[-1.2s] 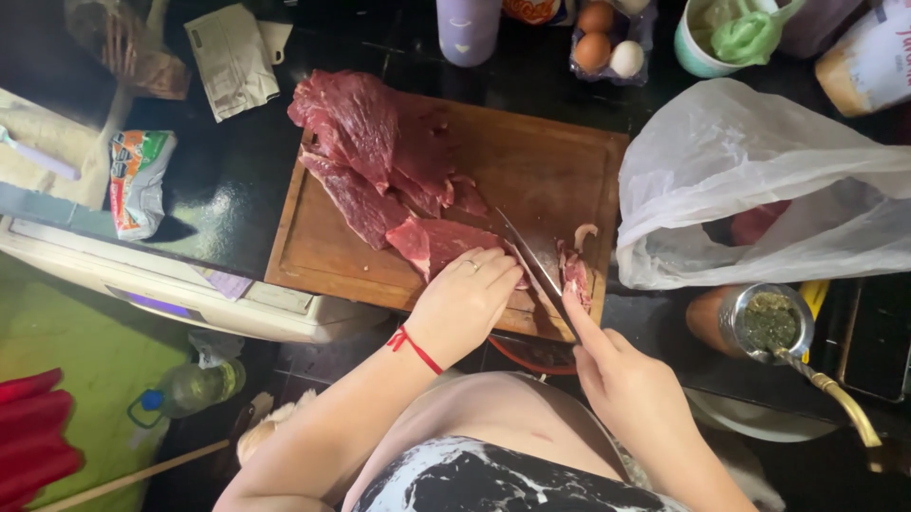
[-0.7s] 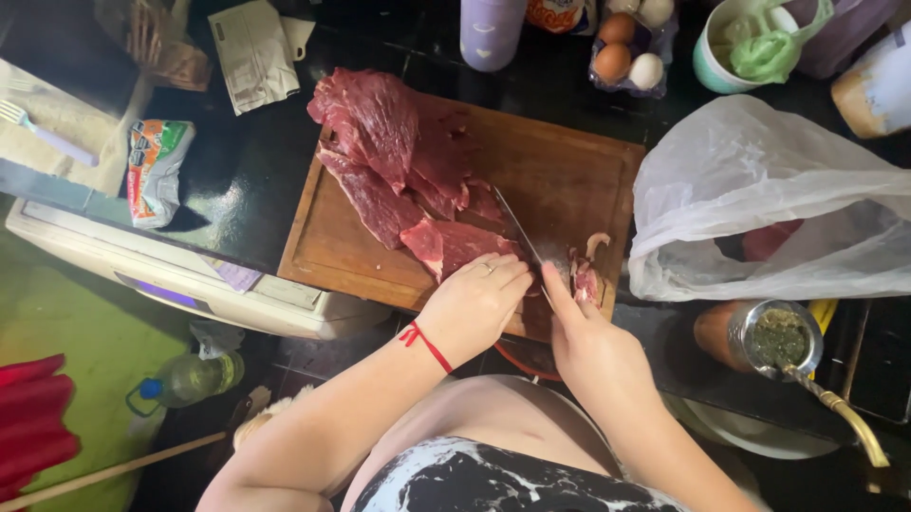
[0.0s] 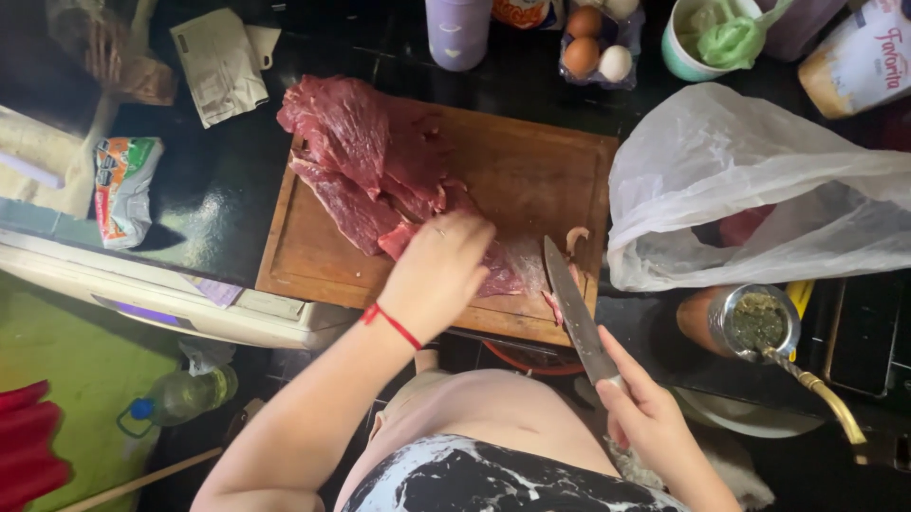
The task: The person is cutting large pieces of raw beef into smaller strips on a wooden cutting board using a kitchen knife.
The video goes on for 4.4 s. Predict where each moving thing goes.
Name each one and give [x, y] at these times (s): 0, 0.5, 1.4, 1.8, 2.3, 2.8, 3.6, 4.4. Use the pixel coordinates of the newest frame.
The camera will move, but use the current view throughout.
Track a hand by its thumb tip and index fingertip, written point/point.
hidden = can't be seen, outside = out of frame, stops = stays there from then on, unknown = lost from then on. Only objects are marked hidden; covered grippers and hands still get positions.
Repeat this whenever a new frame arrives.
large kitchen knife: [579, 321] [612, 323] [575, 311] [564, 307] [535, 299] [539, 306] [605, 325] [592, 312]
small raw beef slice with fat streak: [481, 262] [478, 274] [470, 239] [468, 239] [463, 238] [460, 239] [464, 235] [471, 277]
left hand: [485, 266]/[492, 232] [471, 259]/[474, 250] [498, 303]/[518, 296] [483, 294]/[485, 308] [498, 305]/[519, 299] [495, 313]/[523, 302] [471, 270]/[495, 263] [447, 290]/[453, 268]
right hand: [606, 386]/[605, 329] [629, 397]/[635, 333] [601, 393]/[601, 332] [590, 388]/[587, 326] [568, 382]/[561, 324] [565, 388]/[563, 329] [622, 391]/[631, 338] [616, 392]/[614, 327]

